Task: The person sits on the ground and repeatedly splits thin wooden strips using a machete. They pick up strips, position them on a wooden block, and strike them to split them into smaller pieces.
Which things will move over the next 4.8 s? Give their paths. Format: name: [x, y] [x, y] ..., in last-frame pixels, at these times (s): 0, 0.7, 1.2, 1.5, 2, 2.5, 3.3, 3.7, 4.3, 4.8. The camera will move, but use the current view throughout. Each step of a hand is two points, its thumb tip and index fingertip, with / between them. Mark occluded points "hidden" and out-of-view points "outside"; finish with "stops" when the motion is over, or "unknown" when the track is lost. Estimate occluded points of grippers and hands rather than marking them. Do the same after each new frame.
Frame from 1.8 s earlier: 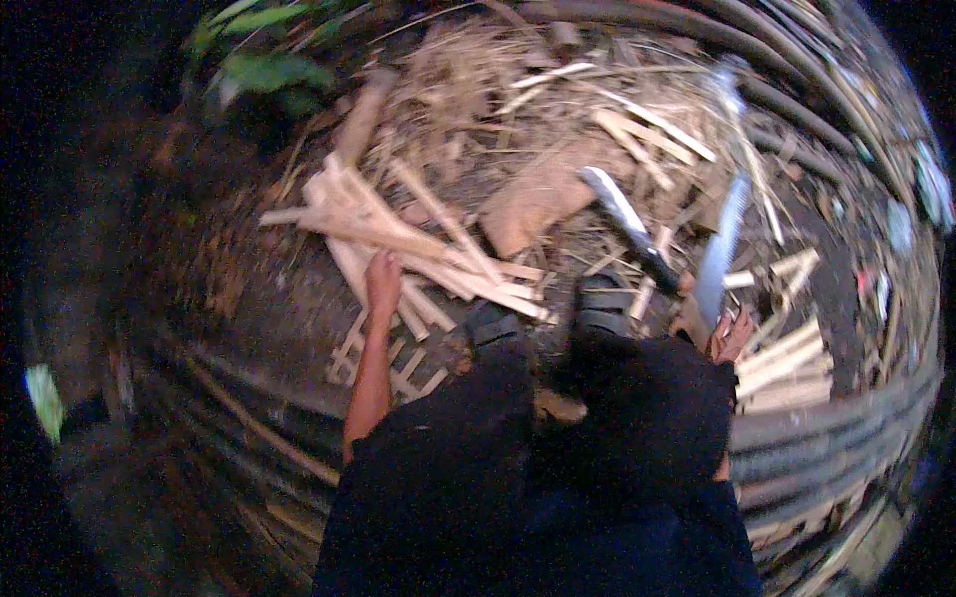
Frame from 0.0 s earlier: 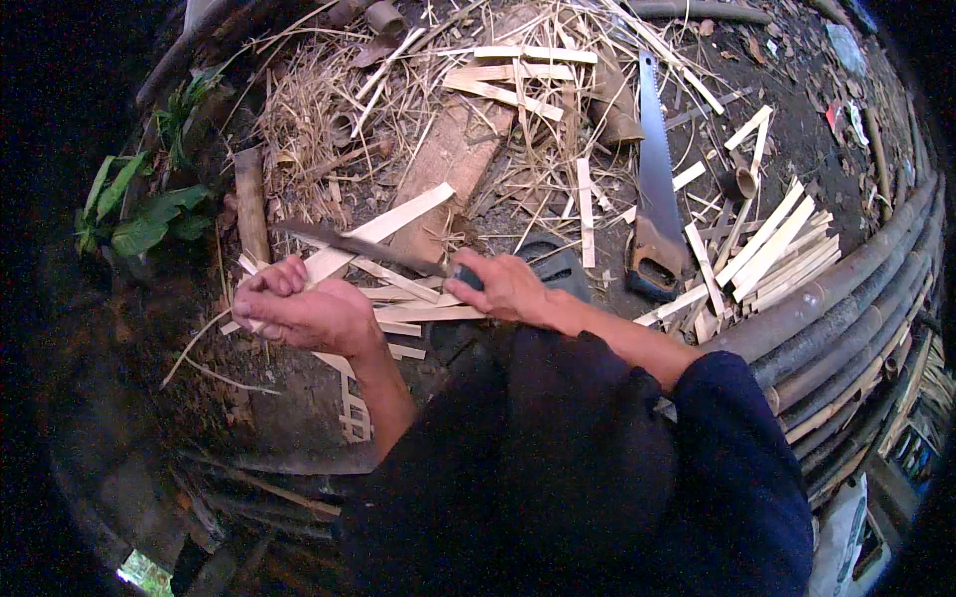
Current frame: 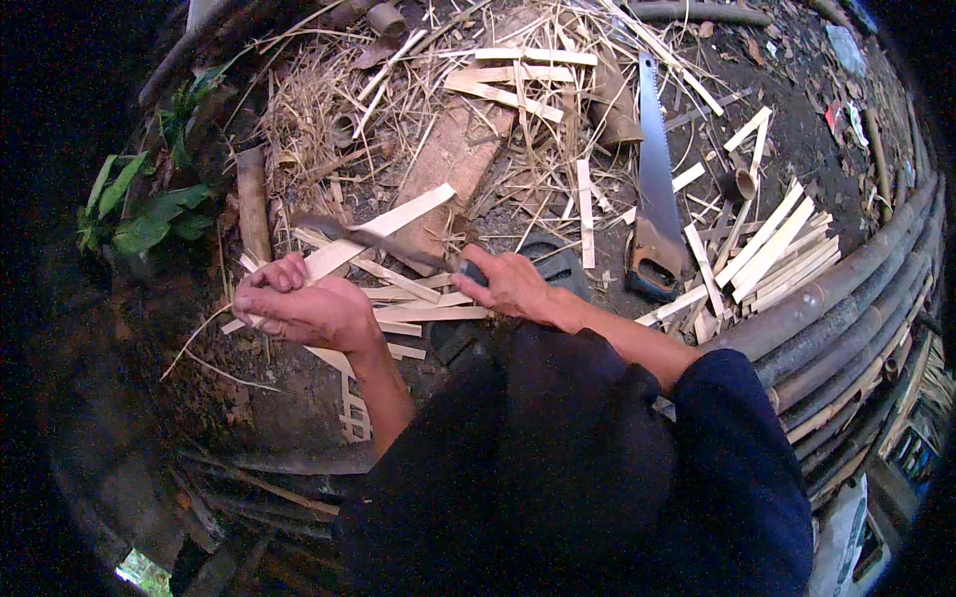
machete with black handle: [409, 254] [465, 218] [485, 209] [484, 203] [431, 226] [440, 213] [481, 206] [448, 170] [432, 118] [414, 219]
flat pale bamboo strip: [353, 243] [346, 243] [347, 246] [351, 243] [343, 225] [341, 230] [321, 220] [349, 234] [347, 309] [346, 281]
left hand: [233, 302]/[270, 290] [235, 293]/[277, 285] [234, 294]/[275, 285] [238, 312]/[272, 279] [223, 284]/[260, 262] [224, 281]/[259, 261] [223, 265]/[259, 236] [358, 228]/[361, 223] [367, 364]/[387, 364] [367, 328]/[387, 328]
right hand: [464, 273]/[474, 260] [486, 244]/[497, 238] [506, 234]/[518, 229] [499, 234]/[513, 228] [469, 247]/[481, 242] [472, 237]/[484, 233] [503, 223]/[522, 228] [502, 222]/[504, 188] [475, 167]/[481, 140] [477, 241]/[471, 207]

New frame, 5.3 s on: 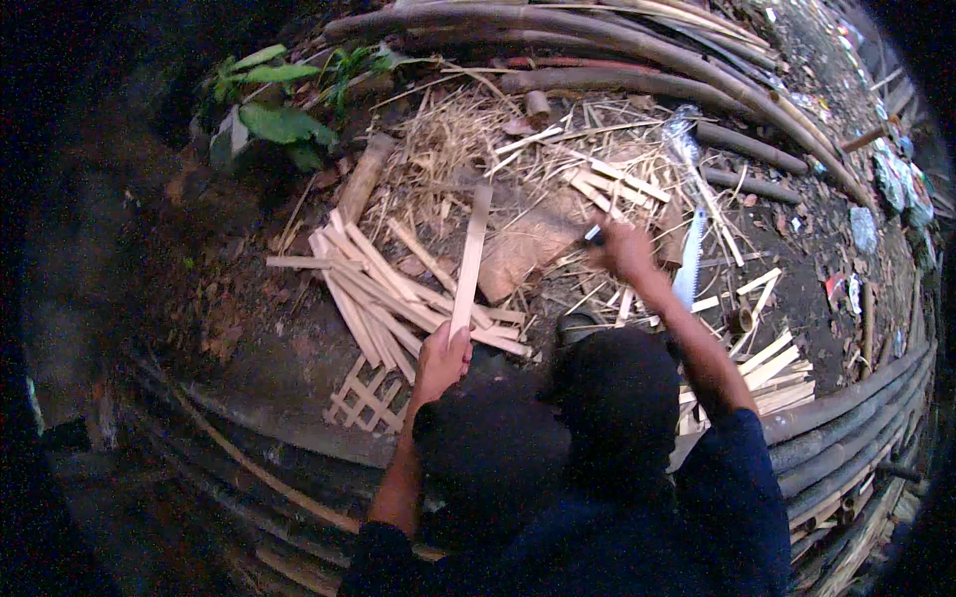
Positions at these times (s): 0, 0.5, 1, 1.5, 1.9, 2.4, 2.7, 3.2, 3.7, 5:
machete with black handle: [545, 213] [603, 228] [570, 276] [570, 276] [570, 276] [582, 289] [576, 265] [494, 287] [542, 280] [568, 288]
flat pale bamboo strip: [468, 281] [439, 283] [496, 202] [764, 367] hidden hidden hidden hidden hidden hidden
flat pale bamboo strip: hidden hidden hidden hidden hidden [361, 294] [416, 225] [490, 223] [501, 225] [515, 227]
left hand: [460, 330]/[466, 339] [438, 335]/[448, 331] [516, 228]/[519, 214] [431, 321]/[432, 312] [383, 288]/[357, 284] [335, 277]/[328, 269] [390, 208]/[388, 198] [408, 198]/[428, 208] [421, 196]/[440, 209] [419, 210]/[460, 190]
right hand: [589, 256]/[592, 228] [609, 245]/[626, 247] [574, 285]/[574, 281] [733, 388]/[738, 395] [606, 311]/[616, 286] [603, 329]/[609, 309] [588, 317]/[599, 301] [539, 307]/[542, 296] [561, 311]/[571, 308] [574, 305]/[580, 309]

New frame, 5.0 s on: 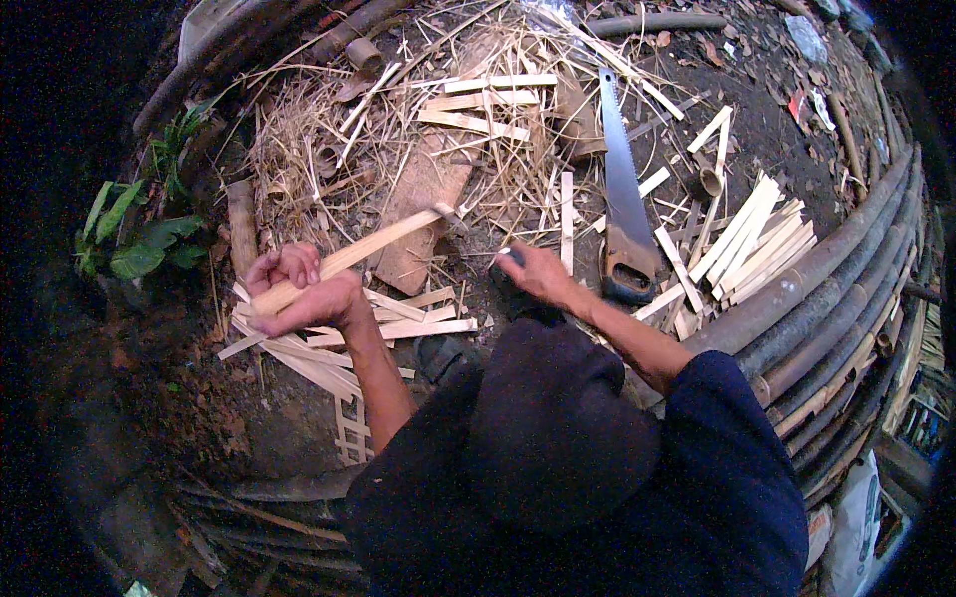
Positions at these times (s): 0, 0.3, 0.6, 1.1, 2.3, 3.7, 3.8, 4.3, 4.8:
machete with black handle: [481, 239] [439, 255] [471, 223] [382, 254] [461, 95] [465, 218] [465, 227] [465, 227] [477, 226]
flat pale bamboo strip: [353, 254] [358, 255] [342, 246] [344, 317] [380, 324] [432, 141] [588, 161] hidden hidden
left hand: [242, 326]/[274, 257] [251, 309]/[289, 256] [365, 221]/[364, 218] [340, 320]/[354, 306] [394, 366]/[398, 371] [444, 197]/[441, 180] [481, 232]/[467, 206] [330, 312]/[306, 314] [273, 326]/[253, 324]
right hand: [492, 263]/[504, 257] [477, 271]/[488, 258] [498, 250]/[510, 239] [451, 253]/[444, 229] [494, 160]/[501, 136] [501, 240]/[495, 231] [588, 228]/[586, 220] [622, 219]/[633, 199] [541, 248]/[537, 215]

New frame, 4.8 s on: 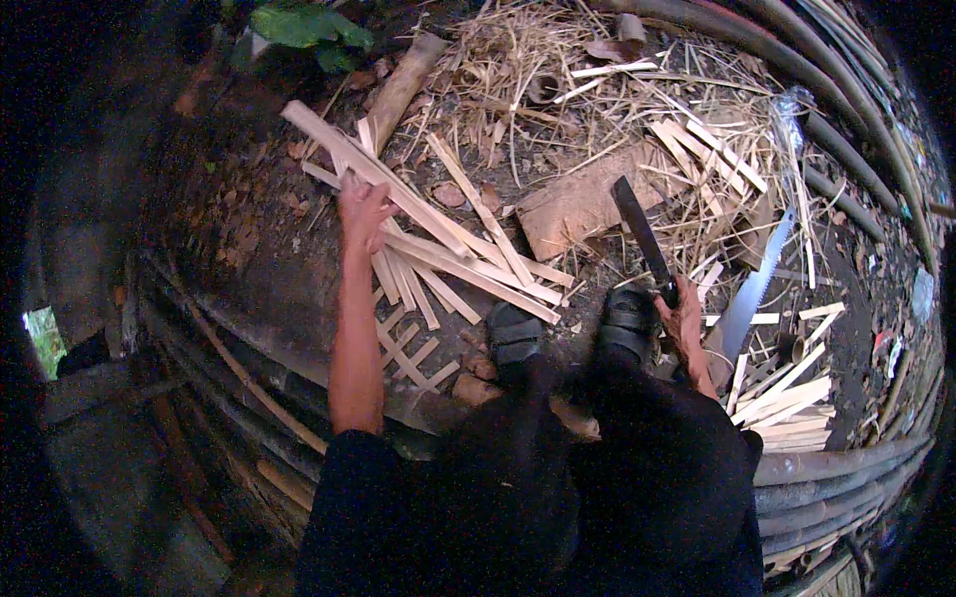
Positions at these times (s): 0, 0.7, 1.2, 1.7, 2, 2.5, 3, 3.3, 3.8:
machete with black handle: [653, 254] [685, 286] [654, 265] [638, 262] [604, 242] [678, 243] [626, 230] [647, 244] [689, 249]
flat pale bamboo strip: [376, 176] [549, 175] [591, 212] [591, 206] [590, 198] [598, 179] [611, 187] [607, 177] [547, 132]
left hand: [389, 185]/[364, 168] [463, 121]/[470, 110] [475, 176]/[506, 196] [493, 180]/[516, 182] [505, 162]/[524, 175] [490, 173]/[507, 139] [503, 144]/[538, 155] [505, 147]/[538, 140] [592, 158]/[592, 154]
right hand: [658, 302]/[674, 274] [645, 321]/[659, 306] [622, 291]/[630, 293] [619, 293]/[625, 284] [615, 281]/[619, 275] [651, 274]/[648, 281] [616, 268]/[620, 268] [633, 273]/[633, 271] [657, 277]/[666, 272]

